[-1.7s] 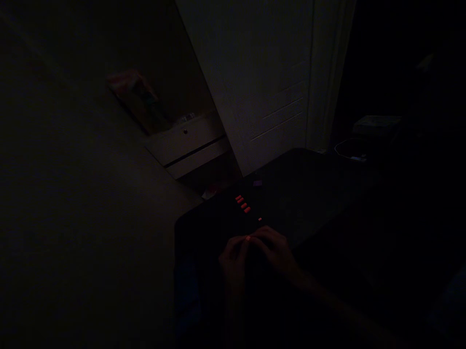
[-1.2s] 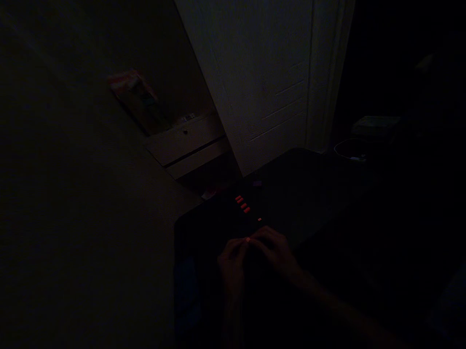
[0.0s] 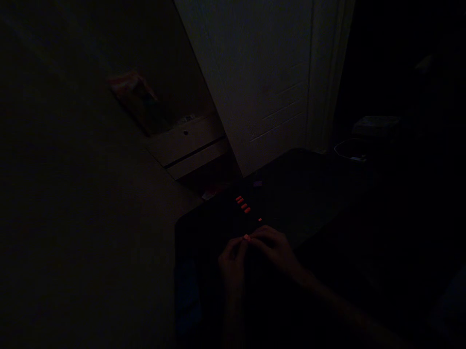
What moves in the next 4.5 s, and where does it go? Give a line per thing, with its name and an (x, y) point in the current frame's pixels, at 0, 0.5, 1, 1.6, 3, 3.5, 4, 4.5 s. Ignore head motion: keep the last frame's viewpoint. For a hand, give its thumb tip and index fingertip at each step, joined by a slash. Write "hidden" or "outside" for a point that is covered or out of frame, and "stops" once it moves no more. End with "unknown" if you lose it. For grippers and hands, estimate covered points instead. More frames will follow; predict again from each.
right hand: (250, 240)/(249, 240) (250, 241)/(249, 241) (251, 240)/(250, 242) (250, 238)/(249, 240) (252, 238)/(250, 243) (252, 237)/(248, 225) (251, 238)/(247, 235) (248, 243)/(244, 238)

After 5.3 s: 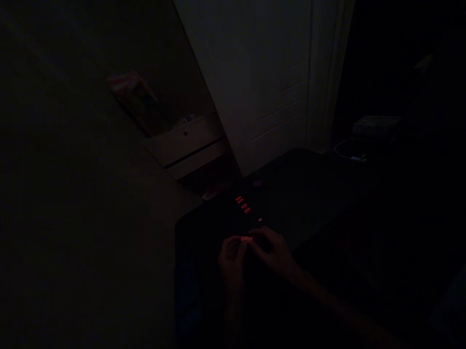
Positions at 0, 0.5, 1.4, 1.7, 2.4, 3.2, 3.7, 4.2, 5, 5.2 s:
left hand: (245, 240)/(240, 239) (250, 241)/(245, 240) (247, 240)/(242, 239) (248, 239)/(244, 238) (250, 241)/(246, 240) (248, 239)/(244, 233) (247, 242)/(245, 243) (247, 238)/(245, 236) (248, 239)/(250, 243) (250, 240)/(252, 242)
right hand: (251, 242)/(248, 238) (252, 242)/(252, 240) (255, 233)/(253, 233) (252, 235)/(251, 233) (253, 237)/(249, 235) (249, 241)/(244, 234) (251, 246)/(244, 244) (252, 240)/(244, 236) (250, 247)/(244, 239) (252, 244)/(245, 237)

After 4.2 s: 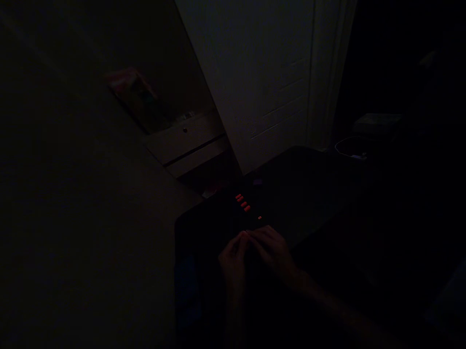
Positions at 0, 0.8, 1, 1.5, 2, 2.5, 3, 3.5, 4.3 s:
small orange paper piece: (245, 234) (248, 239) (248, 239) (253, 244) (250, 239) stops
left hand: (247, 237)/(244, 235) (248, 238)/(249, 241) (249, 239)/(251, 240) (252, 241)/(254, 245) (253, 241)/(252, 239) (255, 242)/(256, 243) (255, 241)/(256, 243) (252, 239)/(257, 243) (248, 237)/(253, 242)

